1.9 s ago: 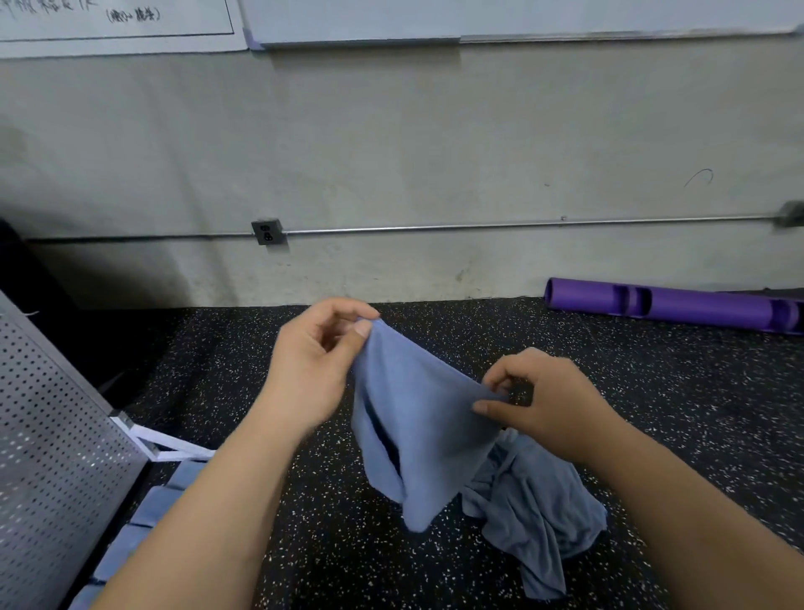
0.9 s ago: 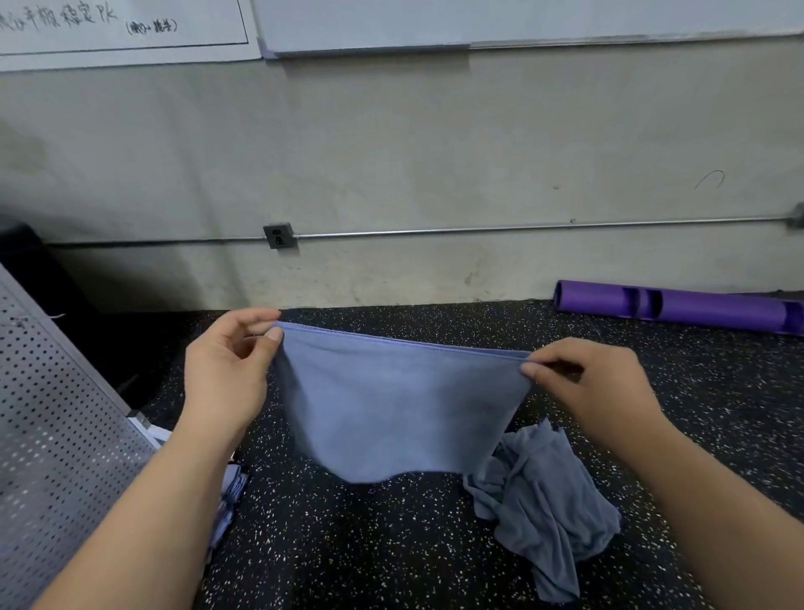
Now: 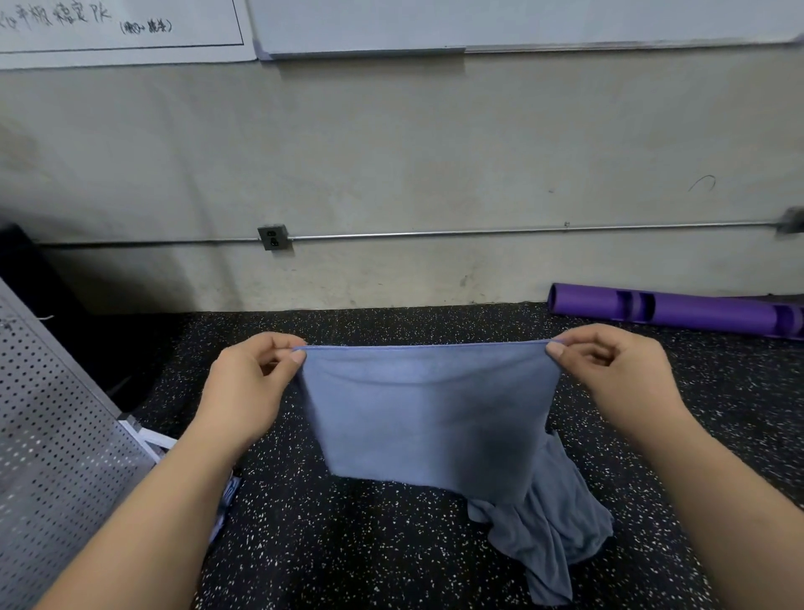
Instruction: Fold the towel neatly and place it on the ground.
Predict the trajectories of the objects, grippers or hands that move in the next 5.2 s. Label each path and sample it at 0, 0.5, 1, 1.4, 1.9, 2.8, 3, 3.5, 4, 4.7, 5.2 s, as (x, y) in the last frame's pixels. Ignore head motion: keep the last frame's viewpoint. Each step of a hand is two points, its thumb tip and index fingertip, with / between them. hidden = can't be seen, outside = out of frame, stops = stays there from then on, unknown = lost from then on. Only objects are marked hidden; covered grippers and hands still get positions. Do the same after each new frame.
blue towel: (431, 415) (437, 404) (443, 401) (443, 399) (431, 396) (441, 403) (452, 382) (448, 411) (456, 424) (458, 432) (456, 444)
left hand: (298, 353)/(302, 350) (310, 356)/(315, 354) (320, 353)/(329, 348) (323, 352)/(321, 333) (312, 339)/(311, 329) (310, 337)/(313, 336) (307, 333)/(310, 331) (319, 350)/(318, 359) (377, 351)/(378, 357) (446, 370)/(451, 364) (447, 373)/(451, 367)
right hand: (552, 350)/(557, 347) (567, 339)/(570, 326) (576, 333)/(575, 324) (574, 333)/(577, 313) (570, 330)/(574, 329) (576, 322)/(584, 336) (581, 319)/(587, 328) (565, 331)/(571, 340) (528, 335)/(538, 349) (469, 369)/(472, 366) (463, 378)/(460, 367)

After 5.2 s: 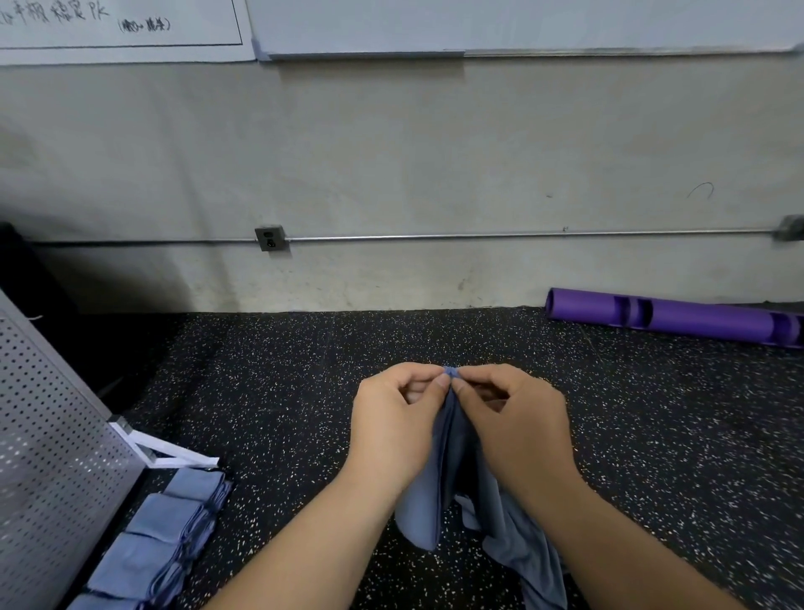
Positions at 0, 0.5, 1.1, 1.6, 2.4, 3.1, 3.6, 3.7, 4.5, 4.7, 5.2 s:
blue towel: (450, 453) (454, 455) (469, 422) (461, 432) (456, 436) (444, 444) (461, 444) (453, 441) (439, 412) (450, 391) (435, 407)
left hand: (441, 380)/(446, 374) (430, 386)/(454, 372) (436, 407)/(433, 379) (411, 375)/(406, 375) (406, 374)/(396, 375) (401, 384)/(400, 378) (389, 394)/(392, 393) (384, 381)/(385, 387) (383, 355)/(385, 356) (382, 346)/(381, 347) (365, 335)/(370, 329)
right hand: (457, 385)/(455, 375) (453, 384)/(458, 371) (509, 356)/(504, 339) (524, 363)/(520, 343) (515, 365)/(510, 346) (500, 386)/(496, 383) (504, 381)/(500, 377) (485, 394)/(483, 387) (510, 353)/(511, 352) (515, 345)/(514, 343) (503, 350)/(504, 336)

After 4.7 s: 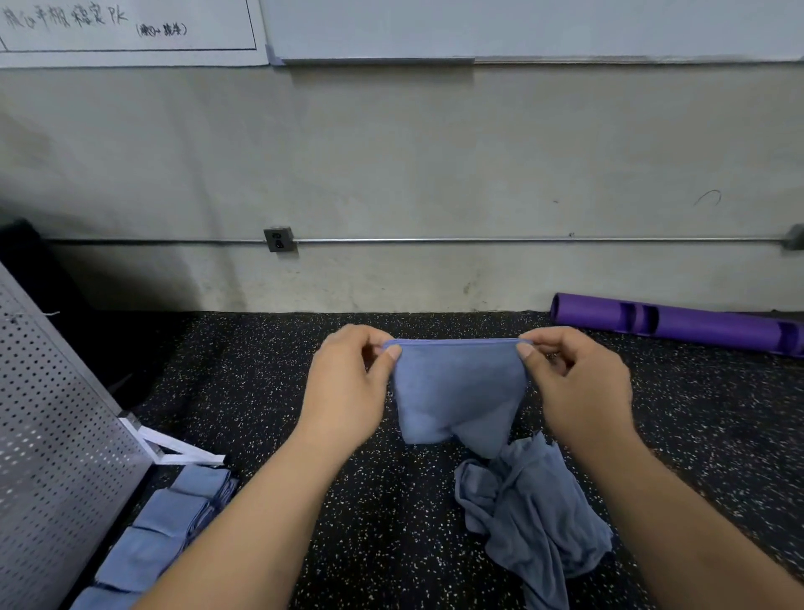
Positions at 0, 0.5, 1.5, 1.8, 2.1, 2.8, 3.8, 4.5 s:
blue towel: (459, 392) (443, 407) (472, 460) (444, 442) (432, 409) (408, 407) (443, 381) (458, 381)
left hand: (392, 347)/(391, 348) (376, 335)/(381, 330) (471, 388)/(474, 377) (445, 371)/(456, 364) (409, 345)/(419, 333) (343, 311)/(348, 302) (323, 327)/(332, 312) (338, 337)/(336, 312)
right hand: (522, 348)/(522, 346) (511, 352)/(512, 339) (483, 386)/(490, 372) (471, 422)/(470, 396) (469, 431)/(476, 416) (474, 436)/(478, 428) (562, 346)/(567, 334) (573, 359)/(584, 335)

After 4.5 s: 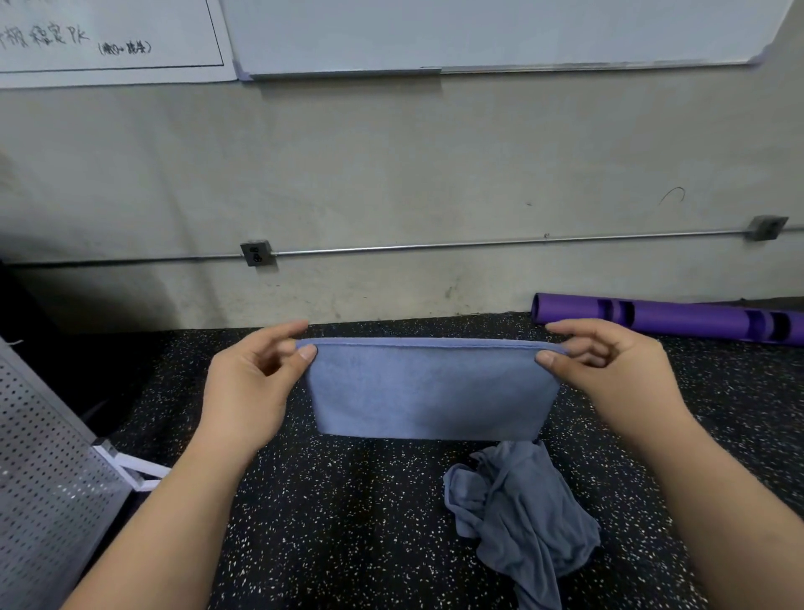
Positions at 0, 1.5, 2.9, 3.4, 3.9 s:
blue towel: (431, 389) (437, 409) (437, 421) (438, 400) (440, 391)
left hand: (310, 351)/(307, 326) (306, 342)/(312, 341) (336, 414)/(346, 374) (335, 407)/(340, 352) (331, 404)/(342, 354)
right hand: (542, 360)/(551, 336) (556, 338)/(541, 329) (532, 413)/(515, 378) (538, 404)/(523, 367) (534, 396)/(523, 355)

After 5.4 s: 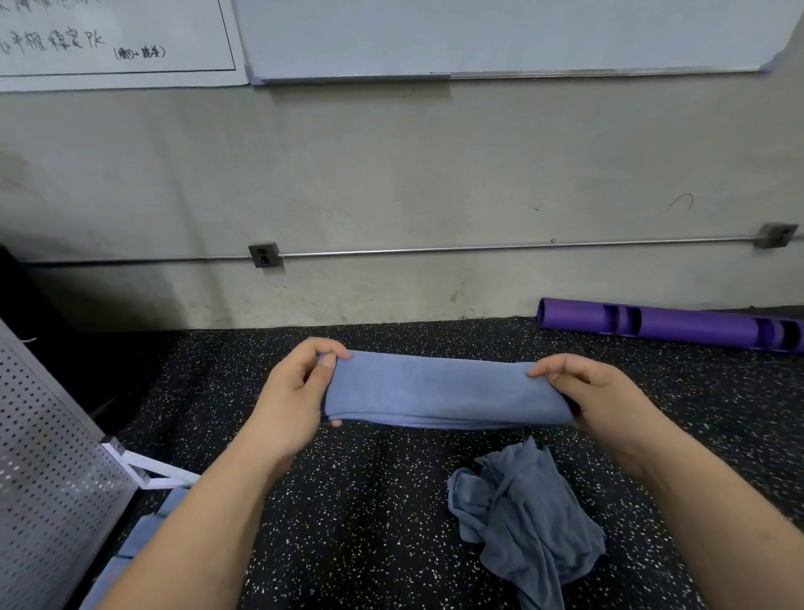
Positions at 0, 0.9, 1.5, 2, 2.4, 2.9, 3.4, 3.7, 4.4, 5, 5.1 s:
blue towel: (446, 391) (451, 410) (457, 447) (440, 424) (441, 430) (455, 449) (452, 446) (459, 436) (472, 422) (458, 424) (459, 425)
left hand: (330, 356)/(347, 357) (371, 467)/(378, 439) (455, 394)/(451, 353) (442, 376)/(423, 333) (441, 378)/(434, 339) (437, 396)/(423, 387) (433, 395)/(420, 378) (454, 408)/(441, 399) (449, 404)/(430, 375) (450, 403)/(433, 343) (452, 408)/(435, 344)
right hand: (547, 375)/(528, 378) (508, 358)/(510, 324) (469, 392)/(486, 362) (475, 376)/(478, 359) (479, 372)/(479, 355) (473, 393)/(471, 381) (473, 391)/(475, 377) (493, 359)/(501, 344) (490, 363)/(495, 356) (466, 401)/(463, 355) (466, 399)/(466, 353)

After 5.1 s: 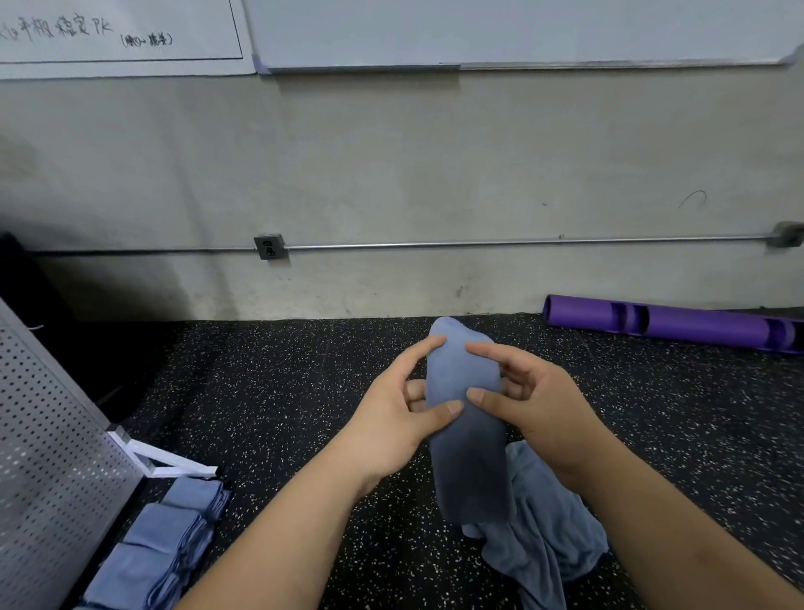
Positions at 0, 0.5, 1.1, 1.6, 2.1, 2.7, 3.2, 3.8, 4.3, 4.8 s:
blue towel: (466, 421) (453, 431) (454, 428) (460, 430) (452, 397) (404, 413) (237, 533) (160, 505) (178, 478) (182, 485)
left hand: (459, 404)/(442, 339) (441, 381)/(431, 337) (442, 416)/(437, 355) (456, 400)/(447, 375) (444, 385)/(418, 329) (397, 424)/(387, 369) (238, 576)/(213, 492) (170, 518)/(126, 495) (162, 531)/(139, 504) (168, 536)/(148, 507)
right hand: (474, 395)/(474, 348) (473, 402)/(469, 349) (471, 422)/(465, 364) (479, 390)/(468, 375) (464, 402)/(480, 331) (415, 428)/(409, 374) (253, 534)/(240, 488) (187, 507)/(162, 484) (197, 471)/(175, 457) (197, 483)/(174, 469)

